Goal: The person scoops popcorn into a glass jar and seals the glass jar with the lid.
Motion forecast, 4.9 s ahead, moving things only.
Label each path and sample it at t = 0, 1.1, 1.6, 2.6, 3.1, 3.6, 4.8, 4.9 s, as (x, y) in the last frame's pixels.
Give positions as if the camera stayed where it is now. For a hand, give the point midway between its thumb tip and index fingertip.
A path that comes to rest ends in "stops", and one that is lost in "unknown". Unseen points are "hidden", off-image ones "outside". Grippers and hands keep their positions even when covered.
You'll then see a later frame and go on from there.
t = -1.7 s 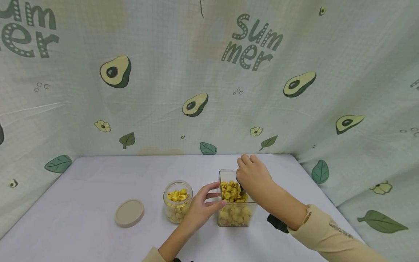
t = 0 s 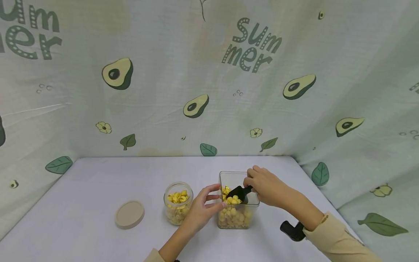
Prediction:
black plastic scoop: (241, 192) (239, 192) (240, 191) (244, 190) (245, 190) (246, 188) (246, 182) (245, 181)
scoopful of yellow popcorn: hidden (229, 198) (228, 197) (230, 194) (230, 193) (231, 189) (232, 182) (231, 181)
left hand: (225, 196) (223, 196) (223, 196) (223, 196) (223, 196) (223, 195) (208, 194) (204, 194)

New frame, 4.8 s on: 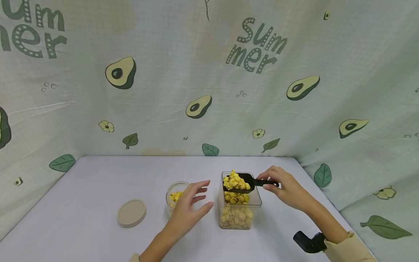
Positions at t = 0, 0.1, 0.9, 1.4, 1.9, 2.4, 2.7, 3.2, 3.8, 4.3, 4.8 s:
black plastic scoop: (250, 183) (249, 182) (241, 181) (235, 180) (227, 182) (217, 182) (211, 182) (205, 182) (202, 181) stops
scoopful of yellow popcorn: (236, 183) (235, 182) (226, 181) (221, 181) (213, 183) (203, 184) (198, 185) (194, 186) (188, 190) (180, 193) hidden
left hand: (213, 195) (208, 195) (176, 196) (174, 199) (173, 201) stops
right hand: (262, 186) (261, 185) (254, 183) (249, 183) (240, 184) (228, 184) (222, 183) (216, 182) (214, 179) (211, 178) (210, 174)

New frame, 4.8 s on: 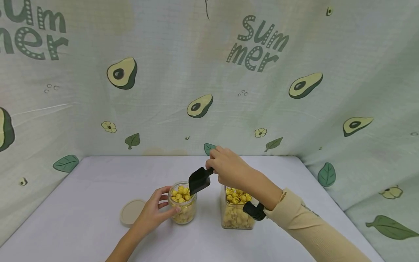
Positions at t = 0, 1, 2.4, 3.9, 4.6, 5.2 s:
black plastic scoop: (203, 178) (204, 177) (224, 173) (252, 180) (246, 188) (246, 193)
right hand: (213, 173) (216, 173) (239, 175) (269, 181) (261, 185) (259, 189)

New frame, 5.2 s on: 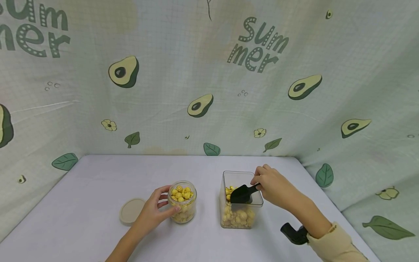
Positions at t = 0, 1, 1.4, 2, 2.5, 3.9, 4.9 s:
left hand: (176, 199) (177, 198) (176, 198) (177, 198) (177, 198) (173, 197) (145, 208)
right hand: (258, 189) (241, 182) (228, 185) (201, 199) (191, 196) stops

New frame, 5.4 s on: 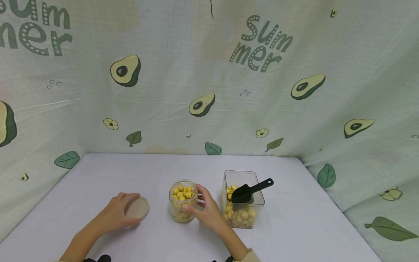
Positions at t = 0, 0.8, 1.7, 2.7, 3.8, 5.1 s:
round beige lid: (136, 209) (140, 205) (158, 186) (184, 189) stops
left hand: (138, 211) (142, 205) (162, 186) (187, 189) (186, 192) (182, 194)

